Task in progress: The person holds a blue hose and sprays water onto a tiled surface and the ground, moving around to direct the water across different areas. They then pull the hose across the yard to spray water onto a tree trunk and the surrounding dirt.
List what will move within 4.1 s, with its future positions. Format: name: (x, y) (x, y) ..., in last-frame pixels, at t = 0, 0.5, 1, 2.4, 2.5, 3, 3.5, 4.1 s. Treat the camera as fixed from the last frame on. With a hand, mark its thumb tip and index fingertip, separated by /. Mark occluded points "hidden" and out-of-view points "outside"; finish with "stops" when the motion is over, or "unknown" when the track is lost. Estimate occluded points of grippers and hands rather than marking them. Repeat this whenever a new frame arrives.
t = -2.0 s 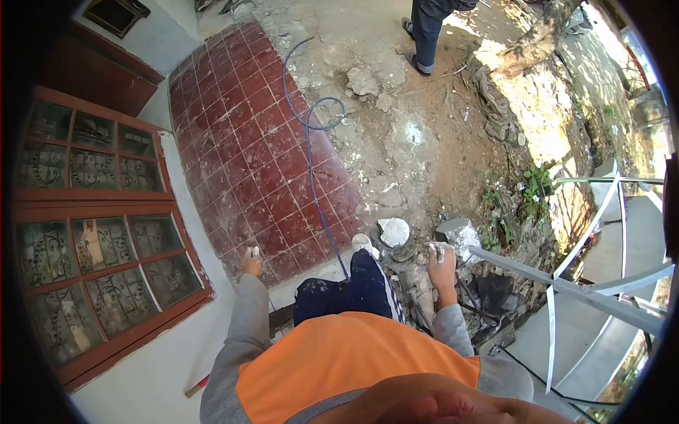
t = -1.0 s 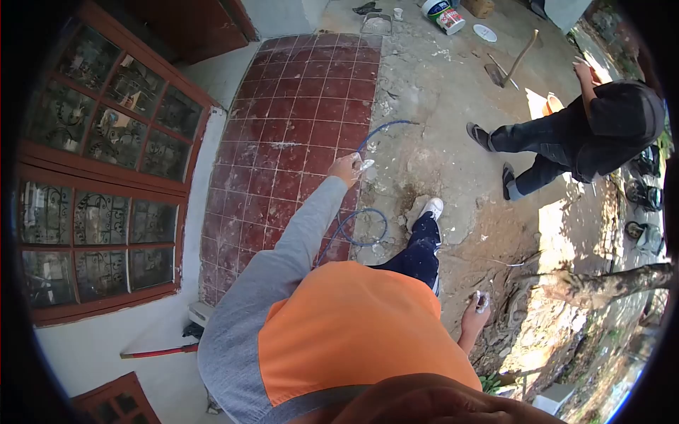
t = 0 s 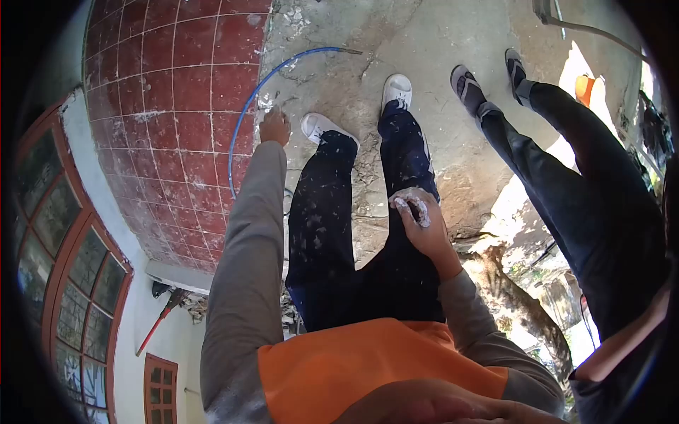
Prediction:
blue hose: (246, 106) (269, 87) (229, 172) (232, 297) (233, 299) (241, 308) (253, 309) (245, 315)
left hand: (284, 118)/(279, 109) (302, 64)/(298, 58) (242, 168)/(242, 162) (213, 270)/(216, 263) (211, 274)/(214, 267) (220, 284)/(217, 279) (227, 288)/(226, 283) (220, 292)/(222, 286)
right hand: (402, 206)/(400, 200) (424, 135)/(421, 128) (222, 80)/(223, 94) (182, 273)/(183, 269) (183, 272)/(183, 267) (184, 282)/(188, 277) (191, 286)/(195, 282) (178, 298)/(183, 296)

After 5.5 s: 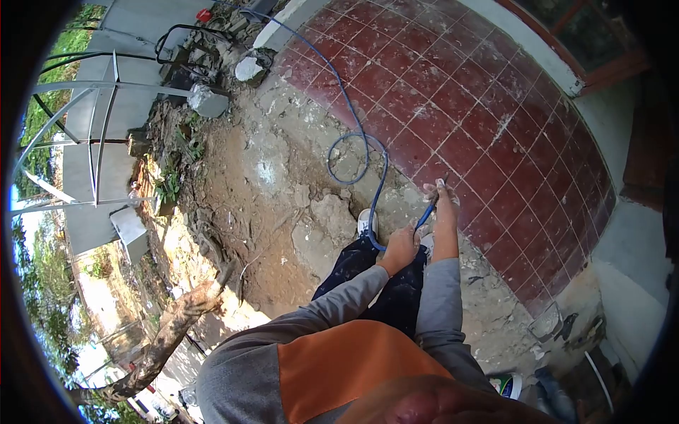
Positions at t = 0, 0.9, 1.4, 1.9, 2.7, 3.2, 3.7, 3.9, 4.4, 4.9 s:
blue hose: (372, 212) (390, 214) (400, 250) (397, 208) (291, 302) (395, 181) (260, 272) (248, 271) (252, 224) (266, 132)
left hand: (417, 234)/(414, 221) (421, 234)/(419, 225) (389, 249)/(392, 240) (422, 233)/(422, 223) (239, 240)/(234, 253) (383, 366)/(372, 336) (221, 267)/(207, 261) (216, 272)/(211, 264) (231, 237)/(223, 229) (240, 162)/(236, 164)
right hand: (442, 182)/(433, 181) (439, 185)/(432, 185) (464, 192)/(452, 189) (478, 184)/(472, 179) (482, 196)/(474, 191) (460, 204)/(453, 205) (487, 212)/(481, 212) (476, 179)/(471, 180) (453, 110)/(453, 104) (404, 14)/(407, 15)

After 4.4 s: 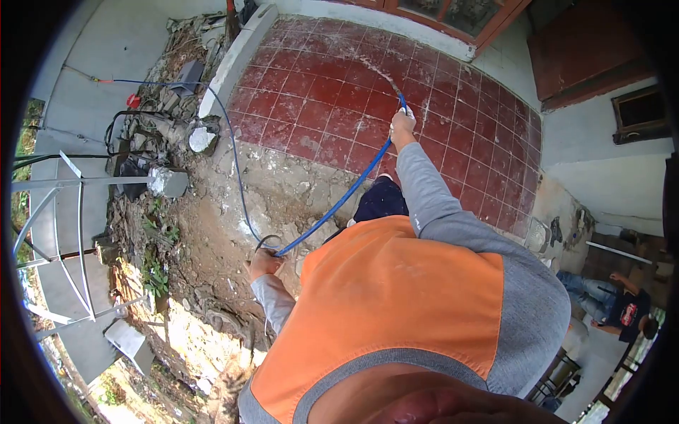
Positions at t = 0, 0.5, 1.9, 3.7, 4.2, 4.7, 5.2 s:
blue hose: (302, 236) (289, 163) (215, 82) (324, 172) (338, 193) (313, 278) (308, 331)
left hand: (286, 258)/(273, 257) (275, 192)/(268, 198) (191, 82)/(190, 85) (285, 154)/(288, 150) (296, 155)/(303, 150) (321, 230)/(329, 231) (323, 290)/(331, 289)
right hand: (403, 109)/(401, 106) (347, 56)/(347, 56) (311, 43)/(311, 45) (415, 190)/(414, 194) (399, 261)/(394, 262) (286, 351)/(287, 349) (284, 374)/(284, 374)

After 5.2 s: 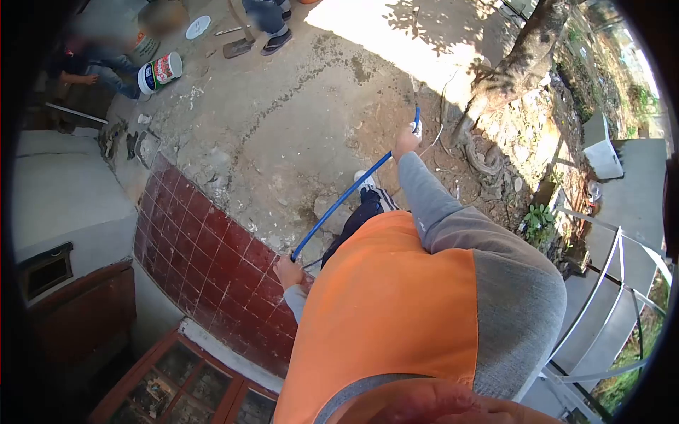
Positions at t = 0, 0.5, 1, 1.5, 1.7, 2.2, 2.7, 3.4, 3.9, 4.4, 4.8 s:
blue hose: (339, 201) (349, 152) (362, 118) (383, 111) (379, 119) (326, 96) (286, 67) (318, 14) (318, 25) (292, 30) (268, 14)
left hand: (301, 257)/(295, 253) (304, 208)/(297, 208) (309, 179)/(302, 179) (324, 149)/(316, 148) (316, 147)/(314, 141) (276, 133)/(273, 132) (242, 107)/(240, 109) (268, 35)/(266, 38) (275, 17)/(271, 19) (255, 39)/(253, 42) (235, 40)/(233, 42)
right hand: (410, 126)/(411, 122) (422, 74)/(425, 72) (441, 57)/(444, 55) (471, 73)/(468, 73) (469, 86)/(468, 86) (415, 43)/(411, 45) (372, 12)/(372, 12) (417, 3)/(422, 1) (390, 28)/(387, 29) (338, 5)/(339, 6) outside

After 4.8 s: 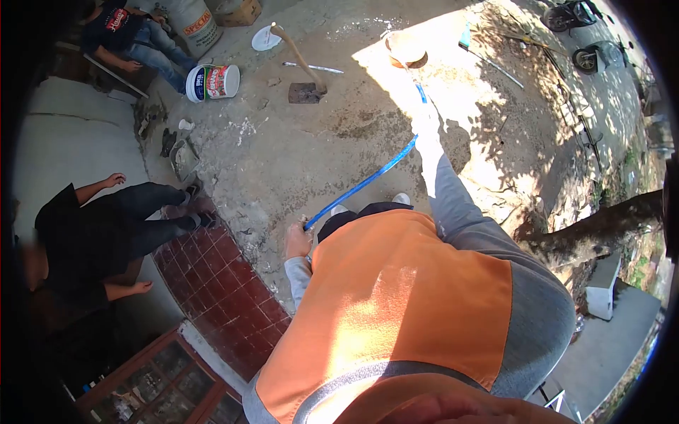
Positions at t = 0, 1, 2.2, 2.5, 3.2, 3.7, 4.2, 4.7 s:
blue hose: (359, 187) (352, 145) (420, 142) (425, 147) (417, 149) (421, 156) (433, 252) (420, 280)
left hand: (312, 226)/(309, 221) (301, 193)/(303, 189) (362, 183)/(362, 178) (369, 185)/(367, 177) (362, 190)/(360, 182) (357, 188)/(357, 177) (379, 235)/(384, 232) (365, 269)/(368, 266)
right hand: (420, 116)/(417, 116) (456, 78)/(458, 69) (506, 91)/(504, 89) (499, 89)/(498, 85) (487, 100)/(485, 95) (499, 124)/(495, 122) (493, 292)/(496, 290) (502, 300)/(507, 294)

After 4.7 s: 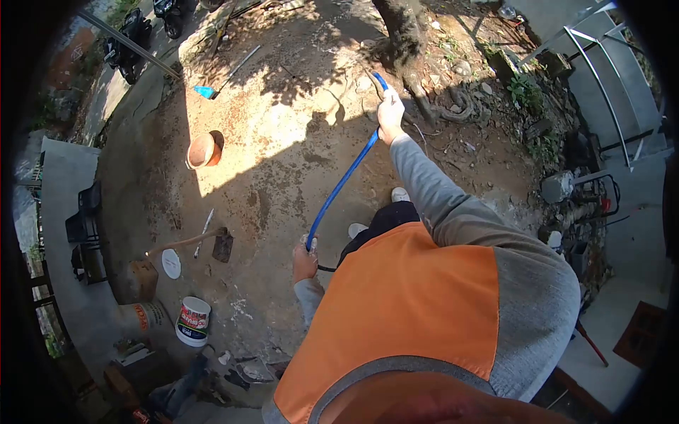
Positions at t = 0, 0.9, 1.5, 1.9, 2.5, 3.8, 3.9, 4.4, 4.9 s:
blue hose: (337, 189) (421, 150) (453, 181) (441, 199) (414, 216) (475, 232) (480, 226) (501, 273) (521, 294)
left hand: (314, 242)/(314, 237) (385, 196)/(382, 193) (408, 190)/(410, 182) (397, 196)/(402, 189) (370, 216)/(373, 207) (477, 272)/(472, 269) (480, 265)/(477, 259) (487, 304)/(488, 297) (507, 309)/(513, 302)
right hand: (389, 94)/(386, 89) (481, 87)/(478, 82) (514, 163)/(512, 161) (499, 187)/(495, 192) (462, 173)/(460, 174) (479, 166)/(476, 162) (489, 164)/(487, 160) (533, 215)/(531, 214) (553, 263)/(551, 263)

